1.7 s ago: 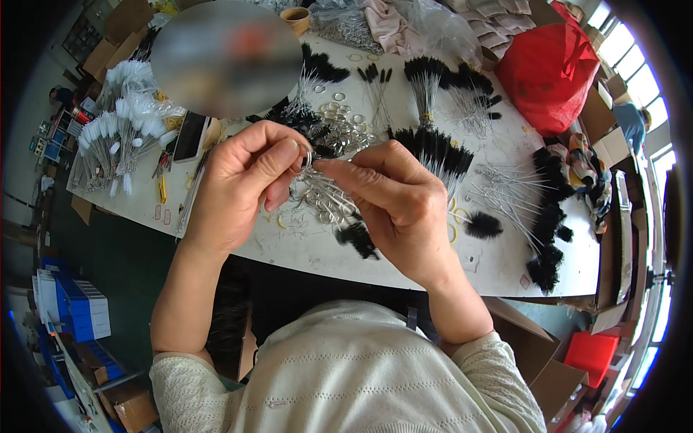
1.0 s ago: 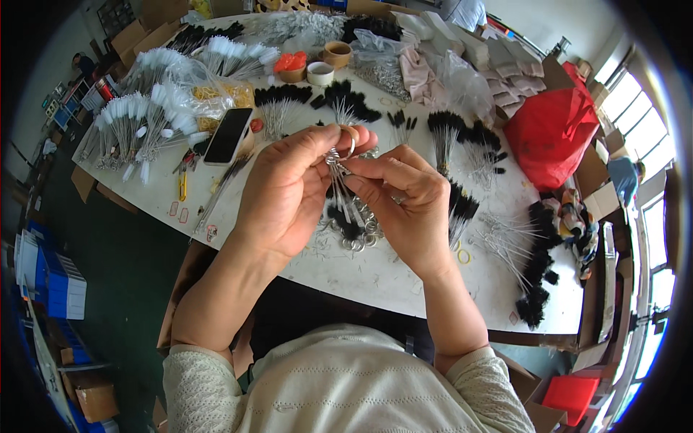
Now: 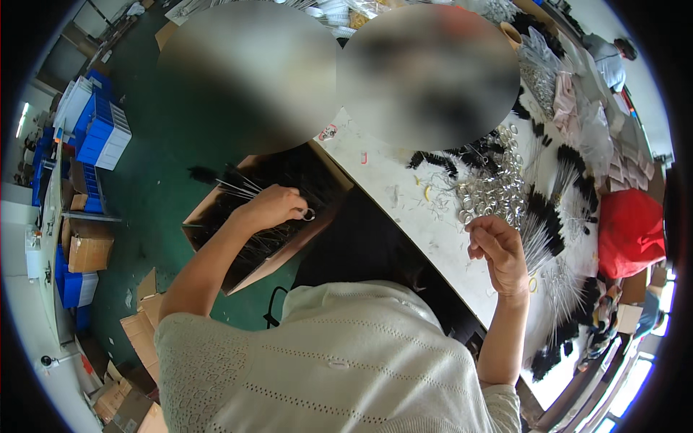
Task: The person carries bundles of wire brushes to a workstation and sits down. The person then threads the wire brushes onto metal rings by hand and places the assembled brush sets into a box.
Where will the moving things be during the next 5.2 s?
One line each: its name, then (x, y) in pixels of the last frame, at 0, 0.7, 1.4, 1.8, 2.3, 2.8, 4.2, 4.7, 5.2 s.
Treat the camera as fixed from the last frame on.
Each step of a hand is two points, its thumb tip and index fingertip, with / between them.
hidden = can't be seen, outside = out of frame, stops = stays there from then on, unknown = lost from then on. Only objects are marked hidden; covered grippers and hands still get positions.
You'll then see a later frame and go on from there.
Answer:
bunch of black wire brushes on a metal ring: hidden hidden hidden (552, 137) (557, 140) (599, 208) (619, 251) (505, 251) (550, 341)
thin black wire brush: hidden hidden outside (338, 93) (350, 91) (363, 77) (487, 150) hidden hidden
left hand: (297, 219)/(300, 213) (464, 60)/(461, 61) (454, 6)/(453, 8) (327, 105)/(324, 97) (333, 101)/(330, 97) (354, 93)/(350, 86) (473, 196)/(477, 198) (534, 249)/(541, 244) (483, 286)/(499, 275)
right hand: (474, 233)/(466, 230) (514, 181)/(508, 181) (520, 80)/(521, 84) (543, 142)/(543, 149) (544, 149)/(544, 159) (592, 214)/(591, 219) (601, 240)/(592, 237) (554, 273)/(544, 254) (524, 310)/(522, 311)

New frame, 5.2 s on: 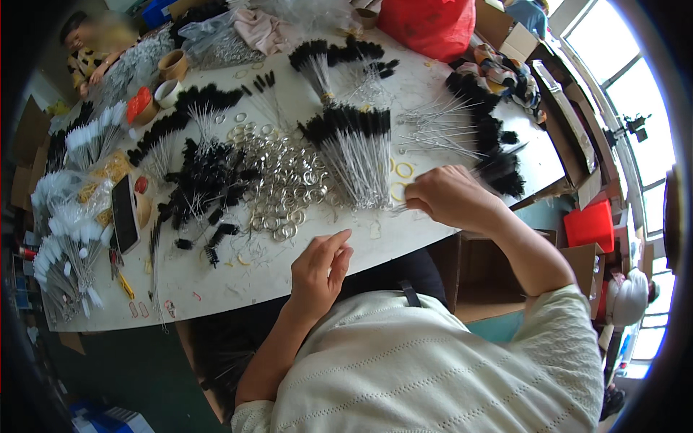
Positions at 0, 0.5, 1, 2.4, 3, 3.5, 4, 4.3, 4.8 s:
bunch of black wire brushes on a metal ring: (471, 182) (361, 266) (367, 275) (413, 195) (309, 236) (291, 257) (272, 264) (266, 264) (251, 279)
left hand: (350, 252)/(346, 231) (325, 266)/(313, 247) (358, 274)/(357, 258) (308, 231)/(305, 203) (297, 236)/(297, 203) (213, 279)/(206, 246) (197, 285)/(188, 260) (194, 287)/(185, 262) unknown
right hand: (414, 203)/(414, 204) (332, 263)/(329, 272) (363, 266)/(363, 280) (336, 244)/(328, 235) (318, 232)/(317, 233) (410, 128)/(407, 120) (432, 117)/(427, 109) (437, 117)/(435, 114) (489, 42)/(483, 36)

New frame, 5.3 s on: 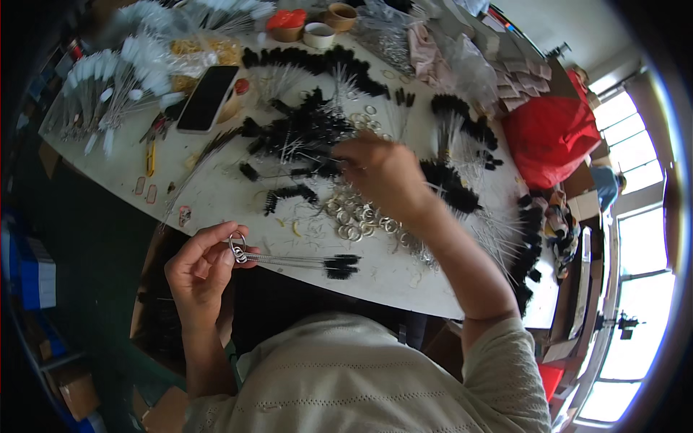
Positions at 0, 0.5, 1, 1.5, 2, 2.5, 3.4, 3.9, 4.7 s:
bunch of black wire brushes on a metal ring: (295, 261) (257, 260) (314, 235) (343, 228) (364, 236) (356, 243) (291, 295) (154, 296) hidden
left hand: (227, 252)/(229, 225) (200, 257)/(200, 228) (266, 234)/(267, 198) (324, 227)/(330, 192) (335, 228)/(345, 191) (364, 202)/(365, 198) (264, 207)/(293, 224) (216, 278)/(212, 275) (286, 65)/(282, 63)
right hand: (354, 166)/(340, 159) (282, 172)/(276, 172) (345, 121)/(334, 103) (359, 234)/(356, 216) (383, 244)/(367, 210) (402, 249)/(394, 219) (325, 260)/(318, 242) (347, 245)/(340, 236) (380, 169)/(374, 161)

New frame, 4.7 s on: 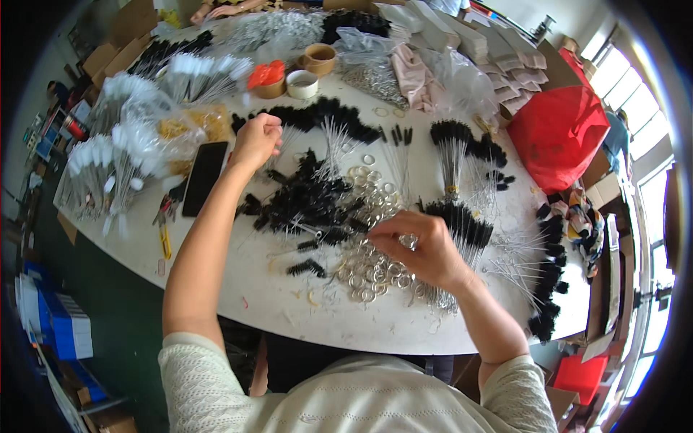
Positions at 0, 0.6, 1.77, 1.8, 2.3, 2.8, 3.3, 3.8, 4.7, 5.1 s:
bunch of black wire brushes on a metal ring: hidden hidden (406, 135) (407, 132) (499, 131) (511, 126) (487, 225) (528, 220) (420, 348) (492, 319)
thin black wire brush: hidden (230, 103) (202, 238) (198, 237) (183, 224) (190, 236) (247, 266) (339, 276) hidden hidden
left hand: (278, 131)/(274, 129) (232, 108)/(235, 110) (203, 255)/(199, 253) (201, 254)/(197, 252) (188, 249)/(184, 244) (195, 259)/(197, 259) (252, 291)/(260, 293) (370, 318)/(376, 306) (417, 329)/(429, 323) (390, 347)/(393, 332)
right hand: (382, 240)/(375, 232) (330, 132)/(340, 128) (406, 158)/(417, 163) (406, 153)/(416, 160) (497, 149)/(499, 149) (509, 138)/(512, 143) (490, 239)/(493, 240) (511, 233)/(499, 232) (449, 285)/(438, 284) (436, 331)/(436, 327)

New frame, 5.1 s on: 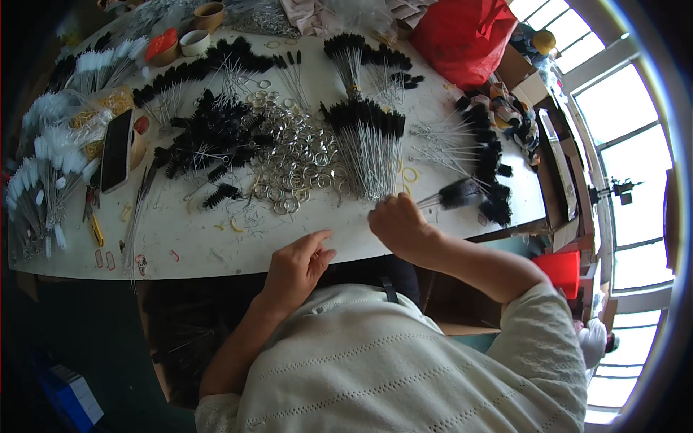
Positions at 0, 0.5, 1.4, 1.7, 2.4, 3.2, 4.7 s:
bunch of black wire brushes on a metal ring: (435, 200) (365, 267) (393, 215) (405, 206) (307, 240) (302, 246) (235, 282)
left hand: (331, 256)/(328, 238) (326, 255)/(322, 242) (305, 223)/(304, 209) (314, 242)/(315, 214) (288, 234)/(300, 202) (221, 259)/(216, 220) (187, 296)/(175, 270)
right hand: (378, 229)/(376, 225) (366, 262)/(367, 268) (328, 259)/(326, 248) (329, 261)/(324, 249) (317, 239)/(316, 239) (440, 126)/(432, 122) (218, 178)/(214, 177)

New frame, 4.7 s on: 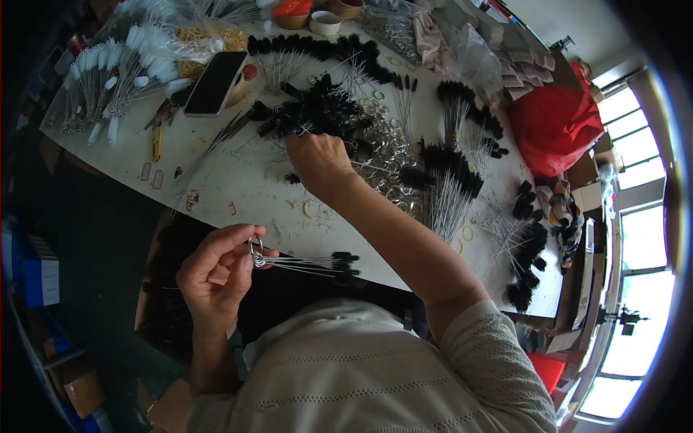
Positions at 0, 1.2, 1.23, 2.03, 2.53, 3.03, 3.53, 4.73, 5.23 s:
bunch of black wire brushes on a metal ring: (303, 264) (366, 217) (372, 218) (375, 226) (365, 244) (214, 320) hidden hidden hidden
thin black wire brush: hidden hidden hidden hidden hidden hidden hidden (182, 119) (194, 148)
black wire brush: hidden hidden hidden hidden hidden hidden hidden (389, 28) (417, 88)
left hand: (245, 257)/(247, 227) (328, 206)/(334, 167) (332, 207)/(338, 168) (361, 191)/(366, 191) (349, 208)/(344, 212) (217, 301)/(219, 306) (184, 189)/(187, 169) (188, 139)/(183, 137) (187, 166)/(182, 167)
right hand: (306, 160)/(303, 156) (393, 231)/(378, 182) (398, 229)/(388, 173) (394, 235)/(392, 217) (379, 241)/(376, 223) (351, 239)/(347, 231) (357, 218)/(352, 211) (368, 37)/(369, 42) (410, 103)/(419, 109)

